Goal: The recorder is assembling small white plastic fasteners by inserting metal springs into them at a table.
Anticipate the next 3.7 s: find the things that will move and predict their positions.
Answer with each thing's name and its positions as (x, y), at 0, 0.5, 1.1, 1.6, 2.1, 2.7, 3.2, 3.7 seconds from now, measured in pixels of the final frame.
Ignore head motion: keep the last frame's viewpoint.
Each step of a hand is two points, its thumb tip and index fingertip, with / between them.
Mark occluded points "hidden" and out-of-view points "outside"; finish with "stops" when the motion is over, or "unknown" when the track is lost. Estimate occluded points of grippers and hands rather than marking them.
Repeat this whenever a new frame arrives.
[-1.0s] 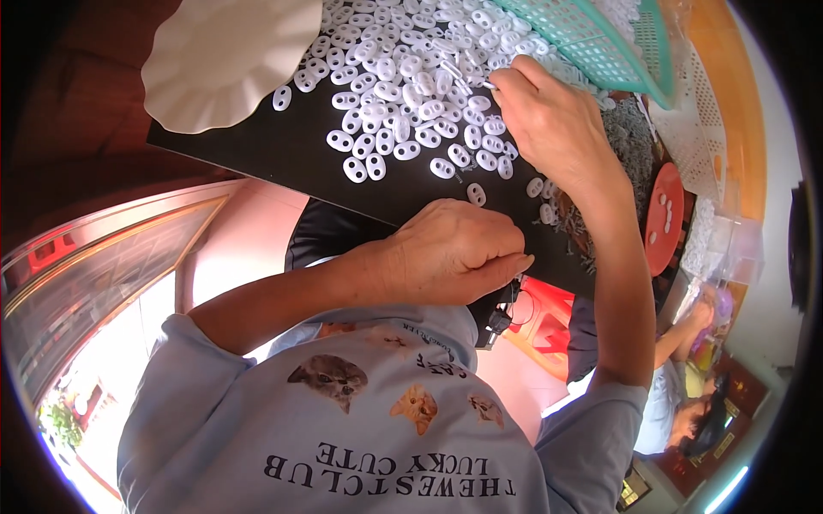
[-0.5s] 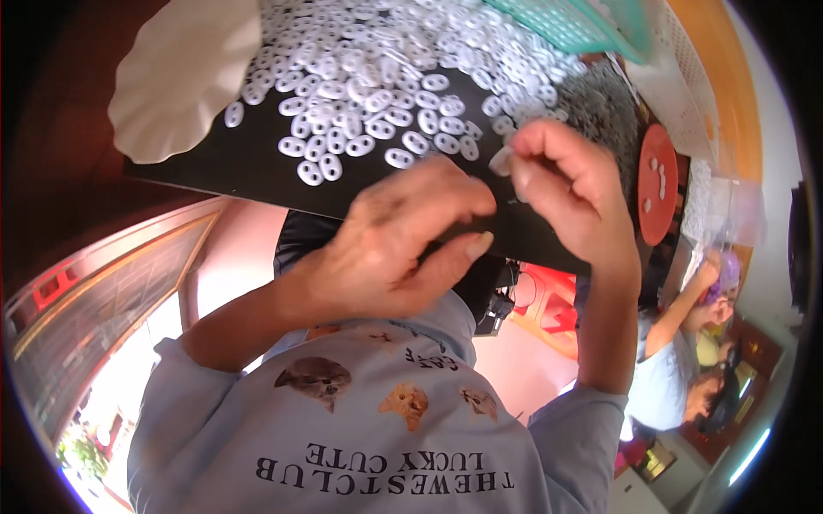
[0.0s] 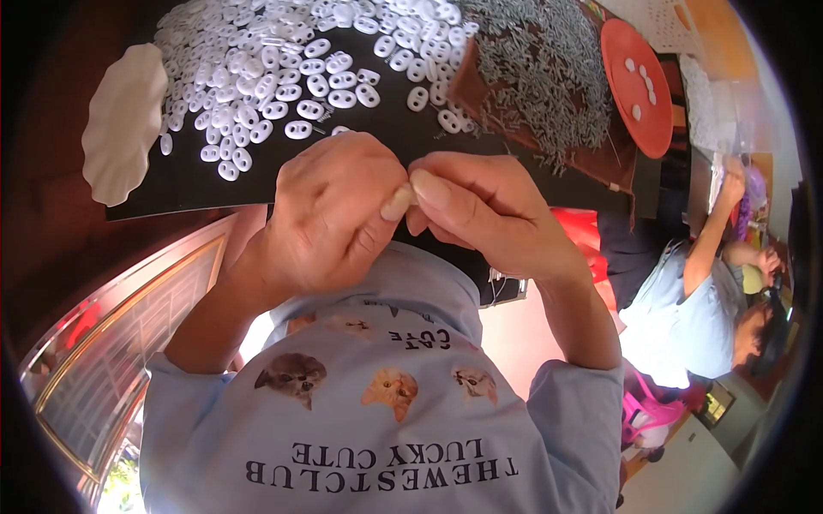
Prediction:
small white plastic fastener insert: (424, 143) (471, 195) (460, 185) (456, 165) (446, 162) (436, 166) (414, 168) (392, 181)
small metal spring: hidden hidden hidden hidden (473, 148) (447, 159) hidden hidden
left hand: (409, 196)/(401, 184) (454, 200)/(456, 203) (452, 186)/(445, 197) (437, 165)/(457, 175) (425, 153)/(449, 164) (418, 168)/(431, 186) (397, 171)/(411, 189) (379, 175)/(392, 200)
right hand: (416, 196)/(418, 226) (520, 182)/(517, 183) (536, 122)/(539, 117) (534, 139)/(542, 133) (481, 151)/(482, 143) (455, 151)/(465, 143) (435, 151)/(444, 148) (393, 158)/(416, 164)

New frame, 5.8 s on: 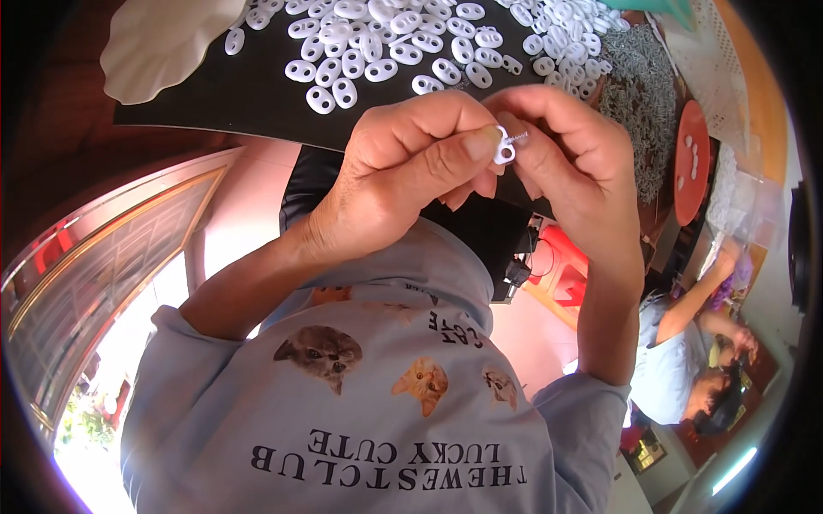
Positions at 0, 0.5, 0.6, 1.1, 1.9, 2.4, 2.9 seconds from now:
small white plastic fastener insert: (503, 146) (486, 145) (486, 154) (496, 172) (506, 165) (510, 145) (514, 163)
small metal spring: (517, 139) (502, 136) (502, 147) (512, 168) hidden hidden hidden
white oval two-hole fastener shell: hidden (520, 149) (531, 158) (532, 163) (520, 158) (523, 137) (524, 157)
left hand: (477, 134)/(497, 159) (453, 125)/(487, 143) (457, 136)/(484, 156) (476, 163)/(486, 183) (495, 156)/(498, 180) (487, 137)/(503, 151) (502, 147)/(506, 159)
right hand: (511, 129)/(506, 128) (528, 141)/(511, 140) (541, 134)/(522, 146) (538, 139)/(531, 159) (525, 135)/(517, 152) (495, 154)/(513, 115) (505, 170)/(516, 124)

